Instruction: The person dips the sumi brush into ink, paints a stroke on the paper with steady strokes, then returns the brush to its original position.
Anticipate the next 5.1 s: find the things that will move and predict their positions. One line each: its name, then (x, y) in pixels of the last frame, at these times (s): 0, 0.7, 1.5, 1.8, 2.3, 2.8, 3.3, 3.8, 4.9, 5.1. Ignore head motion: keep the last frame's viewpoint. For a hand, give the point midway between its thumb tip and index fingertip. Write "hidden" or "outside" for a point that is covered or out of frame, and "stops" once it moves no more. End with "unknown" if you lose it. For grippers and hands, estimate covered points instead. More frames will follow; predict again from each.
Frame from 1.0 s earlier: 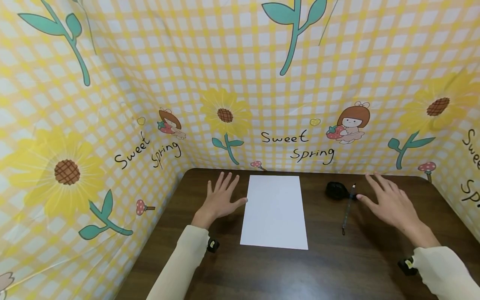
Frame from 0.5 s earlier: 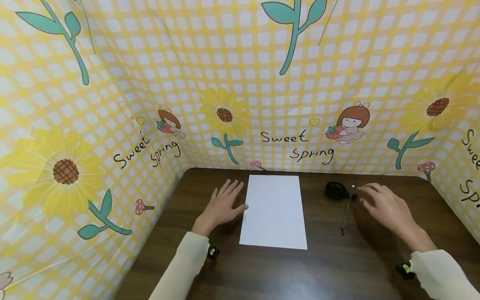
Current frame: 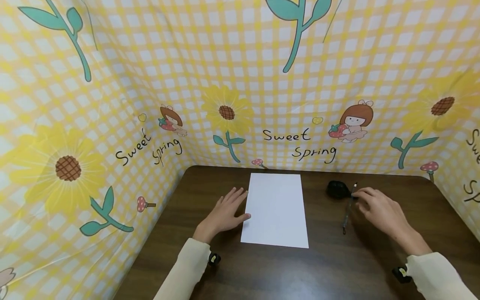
thin sumi brush: (349, 208) (349, 208) (349, 208) (349, 208) (350, 208) (350, 206) (350, 199) (352, 191) (359, 176) (359, 175)
right hand: (344, 200) (340, 207) (336, 211) (337, 211) (337, 213) (336, 211) (336, 203) (337, 193) (347, 176) (347, 175)

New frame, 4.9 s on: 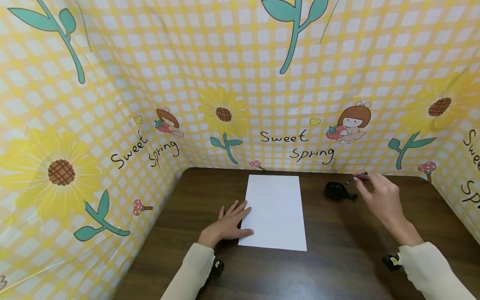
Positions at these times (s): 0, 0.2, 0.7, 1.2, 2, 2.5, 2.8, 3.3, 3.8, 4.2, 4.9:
thin sumi brush: (357, 178) (357, 177) (358, 176) (358, 179) (358, 182) (361, 180) (362, 179) (360, 181) (359, 182) (362, 181) (370, 182)
right hand: (345, 177) (345, 176) (348, 173) (349, 177) (348, 181) (350, 178) (351, 176) (349, 179) (349, 181) (352, 178) (360, 178)

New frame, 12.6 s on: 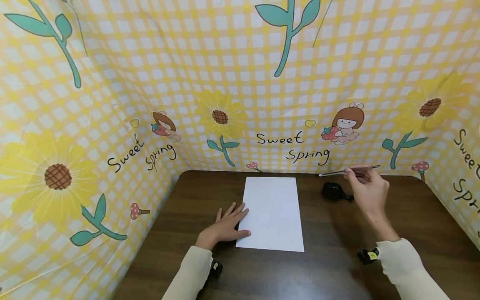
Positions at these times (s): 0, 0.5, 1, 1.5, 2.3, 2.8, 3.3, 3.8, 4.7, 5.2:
thin sumi brush: (349, 171) (336, 171) (326, 171) (317, 171) (304, 177) (298, 179) (291, 182) (284, 185) (276, 190) (273, 194)
right hand: (338, 168) (326, 166) (317, 166) (308, 168) (295, 173) (290, 175) (283, 179) (276, 182) (269, 188) (265, 191)

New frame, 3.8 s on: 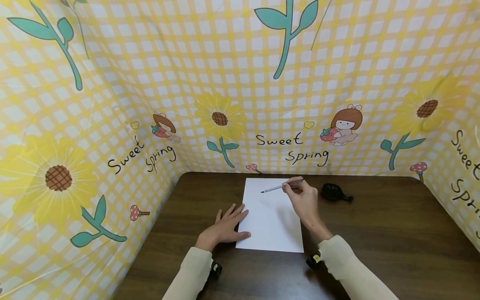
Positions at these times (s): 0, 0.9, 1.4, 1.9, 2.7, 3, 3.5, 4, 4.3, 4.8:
thin sumi brush: (283, 186) (276, 191) (273, 195) (272, 196) (272, 199) (273, 199) (275, 199) (279, 200) (282, 200) (285, 200)
right hand: (276, 183) (268, 189) (264, 192) (263, 194) (263, 197) (264, 197) (266, 197) (270, 198) (272, 198) (276, 198)

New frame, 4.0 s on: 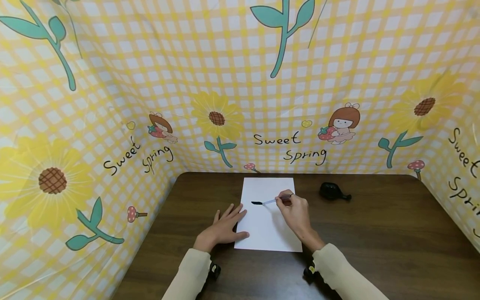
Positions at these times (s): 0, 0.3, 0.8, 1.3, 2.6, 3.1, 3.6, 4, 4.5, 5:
thin sumi brush: (277, 199) (280, 200) (283, 200) (286, 200) (297, 199) (300, 200) (302, 200) (302, 200) (304, 199) (307, 199)
right hand: (268, 198) (271, 197) (275, 198) (278, 197) (288, 198) (292, 198) (293, 197) (294, 197) (295, 197) (299, 196)

